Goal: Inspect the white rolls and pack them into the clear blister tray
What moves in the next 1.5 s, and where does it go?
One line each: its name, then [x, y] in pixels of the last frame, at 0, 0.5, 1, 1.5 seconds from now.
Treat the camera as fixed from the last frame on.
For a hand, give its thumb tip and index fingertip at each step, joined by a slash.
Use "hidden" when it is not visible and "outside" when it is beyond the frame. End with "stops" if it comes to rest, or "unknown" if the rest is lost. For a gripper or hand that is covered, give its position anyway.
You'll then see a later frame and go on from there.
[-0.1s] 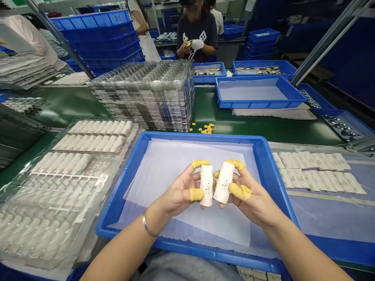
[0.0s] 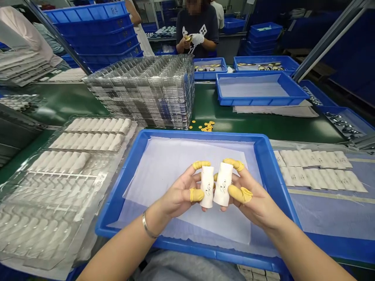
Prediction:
white roll with black markings: [207, 187] [209, 189] [210, 189] [212, 198]
white roll with black markings: [223, 184] [214, 183] [212, 184] [212, 186]
left hand: [206, 196]/[210, 166] [204, 190]/[209, 165] [204, 193]/[206, 162] [203, 205]/[208, 169]

